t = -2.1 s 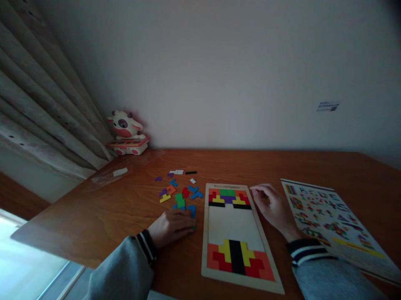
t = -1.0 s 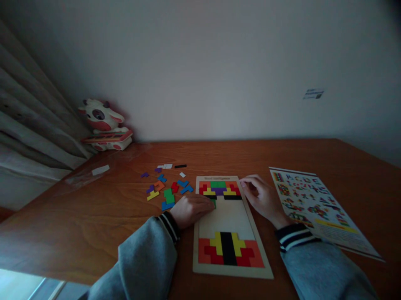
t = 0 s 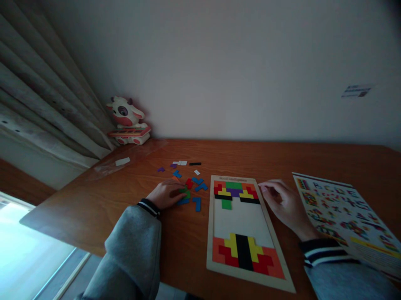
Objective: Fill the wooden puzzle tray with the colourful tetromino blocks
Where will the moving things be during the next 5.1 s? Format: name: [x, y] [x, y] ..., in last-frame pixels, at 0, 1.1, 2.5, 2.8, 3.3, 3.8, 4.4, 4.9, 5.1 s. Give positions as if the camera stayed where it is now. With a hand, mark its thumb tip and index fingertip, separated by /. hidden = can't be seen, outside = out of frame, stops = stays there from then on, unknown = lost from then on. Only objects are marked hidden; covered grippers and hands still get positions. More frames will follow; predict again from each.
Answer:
green square block: [185, 192] [192, 195] [246, 211] [246, 208] stops
left hand: [184, 194]/[187, 189] [202, 189]/[207, 187] [223, 216]/[225, 205] [223, 215]/[226, 205] [223, 214]/[226, 205] [223, 213]/[226, 205] [223, 211]/[226, 199] [188, 177]/[191, 174] [197, 184]/[200, 179]
right hand: [264, 190]/[261, 188] [260, 192]/[257, 188] [253, 218]/[244, 209] [250, 214]/[245, 210] [250, 211]/[245, 207] [249, 210]/[244, 201] [244, 215]/[237, 198] [252, 205]/[246, 195] [251, 204]/[246, 196]

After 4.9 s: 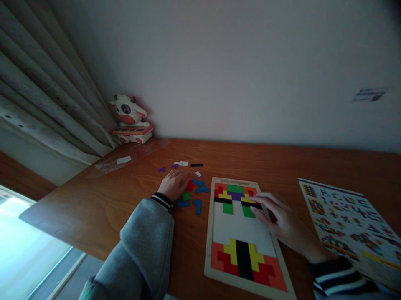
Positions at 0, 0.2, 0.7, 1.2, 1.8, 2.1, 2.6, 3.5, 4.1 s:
left hand: [189, 178]/[192, 175] [198, 186]/[201, 181] [195, 180]/[196, 174] [198, 179]/[199, 179] [193, 179]/[197, 176] [193, 177]/[192, 179] [192, 176]/[192, 176] [215, 191]/[220, 188] [242, 217]/[238, 214]

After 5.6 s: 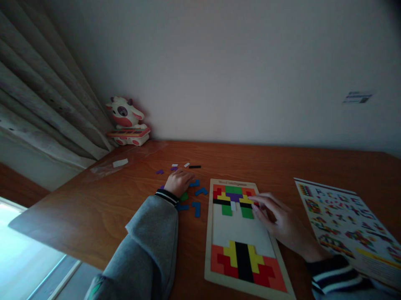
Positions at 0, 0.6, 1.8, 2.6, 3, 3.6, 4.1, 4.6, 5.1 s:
small white block: [182, 167] hidden [238, 208] stops
small white block: hidden [186, 173] [186, 173] [186, 173] [186, 173] [186, 173] [187, 174] [205, 178] [245, 229]
left hand: [194, 176]/[195, 176] [245, 213]/[248, 211] [232, 216]/[233, 213] [232, 217]/[234, 212] [230, 215]/[233, 211] [221, 197]/[225, 195] [187, 175]/[187, 174] [200, 181]/[204, 179] [242, 231]/[243, 229]
right hand: [256, 209]/[250, 201] [251, 215]/[248, 210] [243, 219]/[238, 218] [245, 217]/[241, 204] [249, 216]/[244, 212] [250, 213]/[243, 206] [253, 209]/[247, 203] stops

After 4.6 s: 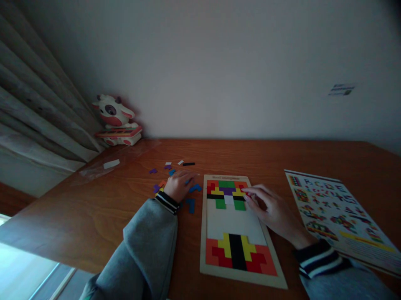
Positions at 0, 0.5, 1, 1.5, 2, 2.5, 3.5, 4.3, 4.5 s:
small white block: [197, 175] [237, 222] [232, 217] [228, 209] [229, 206] stops
left hand: [193, 178]/[197, 176] [235, 224]/[236, 222] [219, 211]/[222, 208] [219, 211]/[221, 209] [219, 211]/[221, 209] [219, 210]/[221, 209] [224, 217]/[227, 213] [221, 214]/[226, 211] [210, 199]/[215, 197]
right hand: [248, 199]/[243, 192] [247, 200]/[241, 195] [237, 221]/[232, 218] [232, 214]/[228, 213] [233, 206]/[232, 206] [235, 206]/[229, 199] [244, 208]/[239, 203] [240, 209]/[234, 201] [251, 196]/[244, 191]

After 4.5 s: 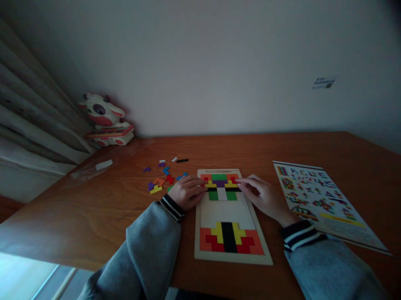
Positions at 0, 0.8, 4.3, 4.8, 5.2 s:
small white block: [174, 159] [174, 159] [173, 160] [164, 180] [164, 181]
orange block: [159, 182] [159, 182] hidden [159, 191] [161, 193]
yellow T-shaped block: [156, 189] [156, 189] hidden [156, 199] [156, 198]
left hand: [203, 193]/[208, 190] [184, 233]/[189, 216] [186, 178]/[183, 164] [168, 204]/[164, 175] [169, 200]/[166, 176]
right hand: [241, 187]/[236, 183] [262, 241]/[259, 217] unknown

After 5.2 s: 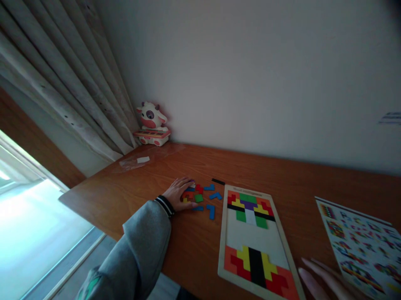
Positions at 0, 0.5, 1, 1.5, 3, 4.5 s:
orange block: [187, 197] [187, 197] [186, 198] [186, 199] [254, 236] [254, 236]
yellow T-shaped block: [185, 201] [188, 206] [187, 210] stops
left hand: [195, 206]/[194, 182] [190, 198]/[194, 196] [187, 204]/[191, 199] [187, 198]/[189, 192] [233, 223]/[244, 223] [234, 230]/[249, 233]

